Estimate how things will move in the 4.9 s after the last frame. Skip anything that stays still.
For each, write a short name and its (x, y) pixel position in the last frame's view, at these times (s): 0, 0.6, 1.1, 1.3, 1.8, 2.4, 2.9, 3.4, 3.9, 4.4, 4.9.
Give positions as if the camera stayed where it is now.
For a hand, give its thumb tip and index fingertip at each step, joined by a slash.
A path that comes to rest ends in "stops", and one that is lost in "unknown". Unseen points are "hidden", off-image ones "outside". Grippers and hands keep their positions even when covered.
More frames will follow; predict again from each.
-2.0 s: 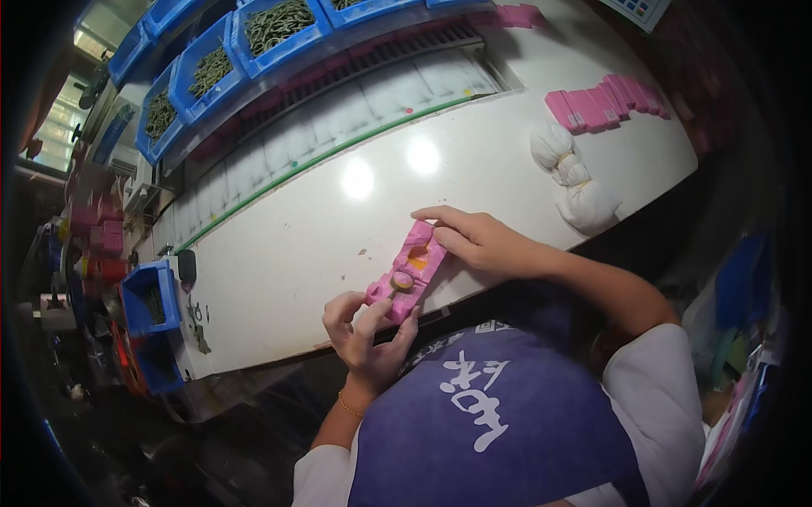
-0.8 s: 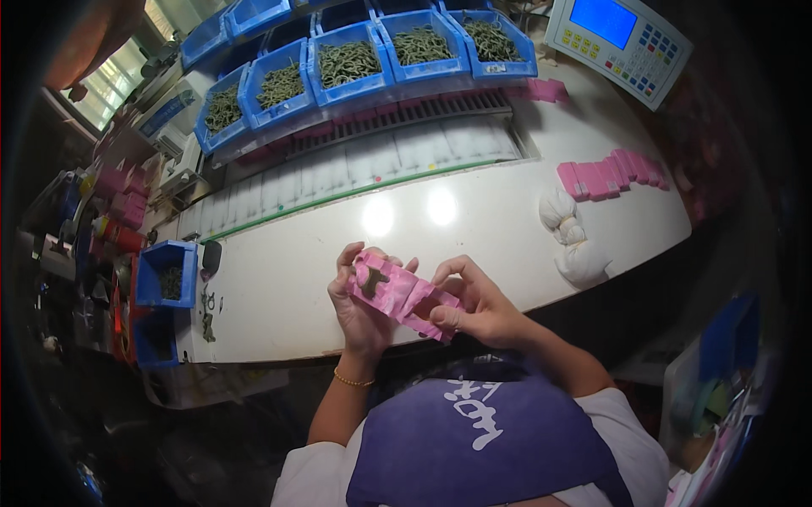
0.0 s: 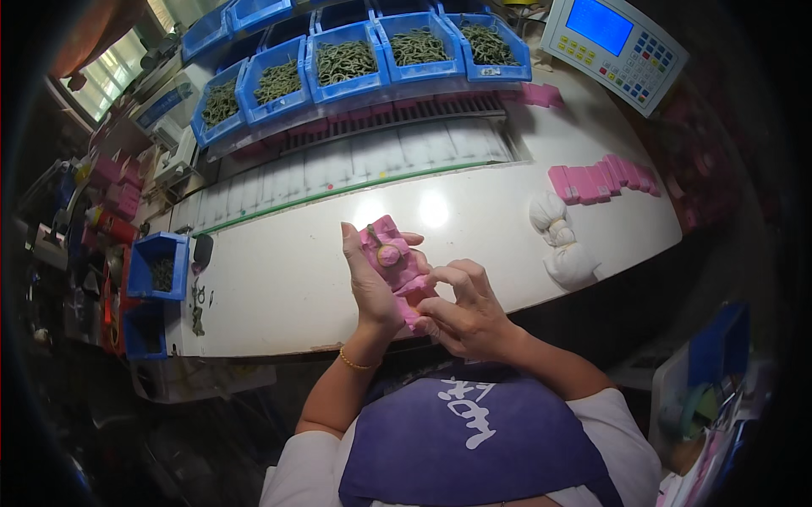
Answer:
pink rubber mold: (401, 273) (400, 267) (422, 286) (429, 292) (436, 293) (444, 285) (437, 290) (435, 293) (436, 298) stops
dark green wax ring with stem: (384, 252) (385, 250) (412, 259) (421, 266) (437, 266) (458, 263) (444, 263) (442, 262) (444, 266) stops
left hand: (337, 225)/(412, 244) (336, 223)/(410, 244) (373, 220)/(438, 253) (385, 221)/(442, 254) (449, 274)/(453, 278) (465, 316)/(460, 280) (454, 320)/(450, 278) (452, 319)/(447, 279) (452, 323)/(447, 281) (457, 327)/(454, 284) (460, 325)/(457, 281)
right hand: (420, 323)/(427, 309) (414, 324)/(411, 304) (438, 265)/(439, 222) (441, 236)/(420, 218) (451, 233)/(434, 223) (452, 228)/(429, 241) (448, 236)/(429, 254) (451, 279)/(461, 244) (453, 287)/(466, 266) (463, 290)/(478, 275) (471, 289)/(477, 285)

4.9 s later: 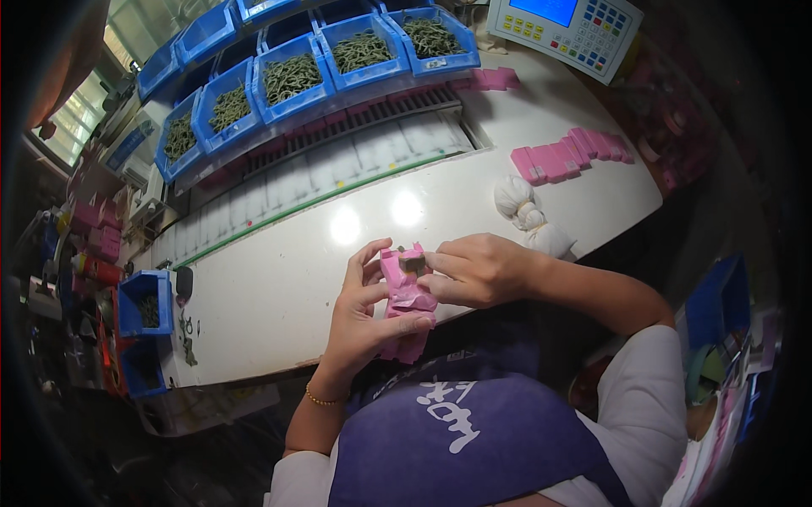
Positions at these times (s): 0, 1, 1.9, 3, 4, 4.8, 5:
pink rubber mold: (407, 299) (410, 297) (402, 289) (397, 293) (403, 286) (378, 276) (375, 272)
dark green wax ring with stem: (412, 264) (409, 257) (433, 215) (426, 220) stops
white tied cloth powder pouch: (530, 218) (530, 218) (530, 218) (417, 274) (490, 234) (495, 237) (495, 237)
left hand: (431, 324)/(423, 280) (438, 317)/(422, 278) (425, 308)/(407, 283) (410, 308)/(398, 284) (413, 304)/(393, 290) (342, 246)/(392, 240) (331, 243)/(397, 247)
right hand: (439, 286)/(443, 281) (420, 277)/(403, 243) (441, 218)/(438, 200) (426, 268)/(394, 235) (469, 269)/(463, 233) (404, 319)/(400, 241) (402, 326)/(385, 261)

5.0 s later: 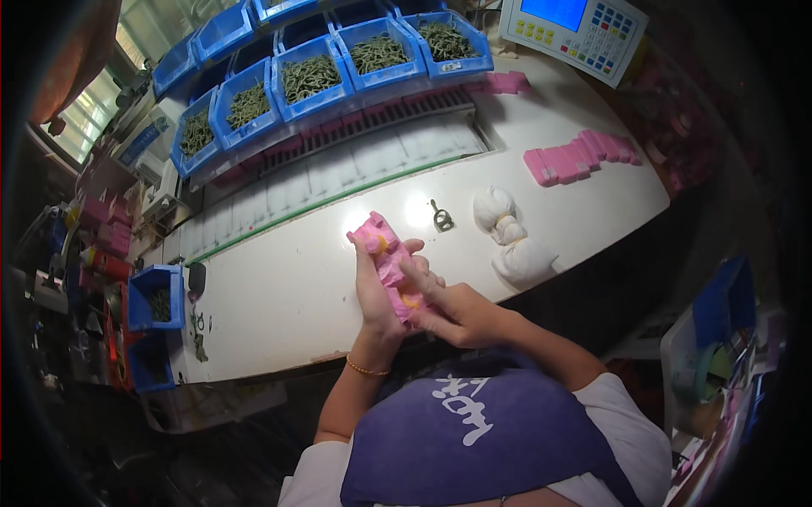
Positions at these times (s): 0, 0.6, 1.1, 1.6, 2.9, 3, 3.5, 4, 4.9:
pink rubber mold: (392, 269) (368, 248) (368, 254) (377, 259) (410, 284) (411, 285) (416, 292) (416, 293) (433, 289)
white tied cloth powder pouch: (510, 233) (466, 251) (501, 233) (520, 221) stops
left hand: (349, 239)/(413, 245) (329, 225)/(382, 225) (319, 229)/(386, 230) (328, 237)/(396, 237) (375, 253)/(420, 267) (380, 255)/(424, 271) (386, 258)/(427, 277) (387, 258)/(424, 287) (435, 304)/(428, 264)
right hand: (418, 323)/(402, 258) (469, 283)/(451, 250) (501, 267)/(479, 228) (454, 309)/(438, 284) (416, 285)/(406, 256) (415, 282)/(408, 257) (414, 287)/(420, 276) (412, 285)/(422, 277) (445, 310)/(437, 246)

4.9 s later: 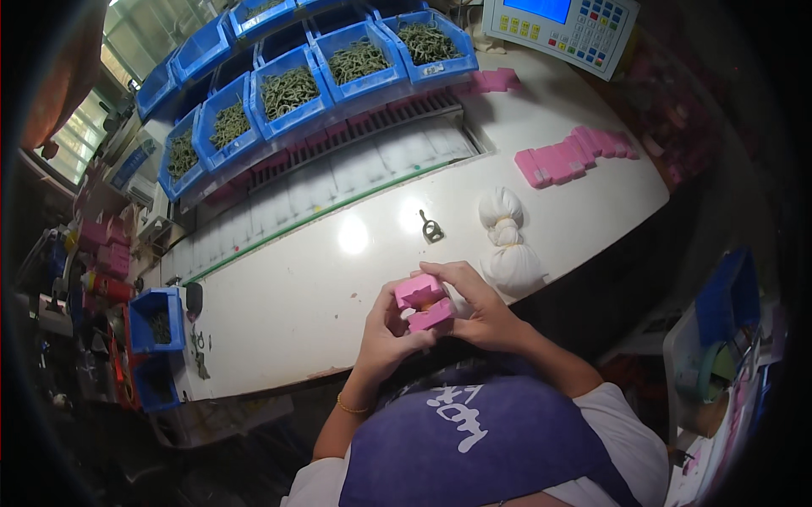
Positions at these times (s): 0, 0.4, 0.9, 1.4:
pink rubber mold: (424, 303) (426, 311) (322, 300) (250, 213)
left hand: (425, 319)/(418, 278) (435, 329)/(418, 292) (333, 310)/(310, 287) (265, 213)/(237, 207)
right hand: (437, 323)/(425, 260) (445, 323)/(428, 286) (463, 279)/(455, 260) (467, 284)/(460, 272)

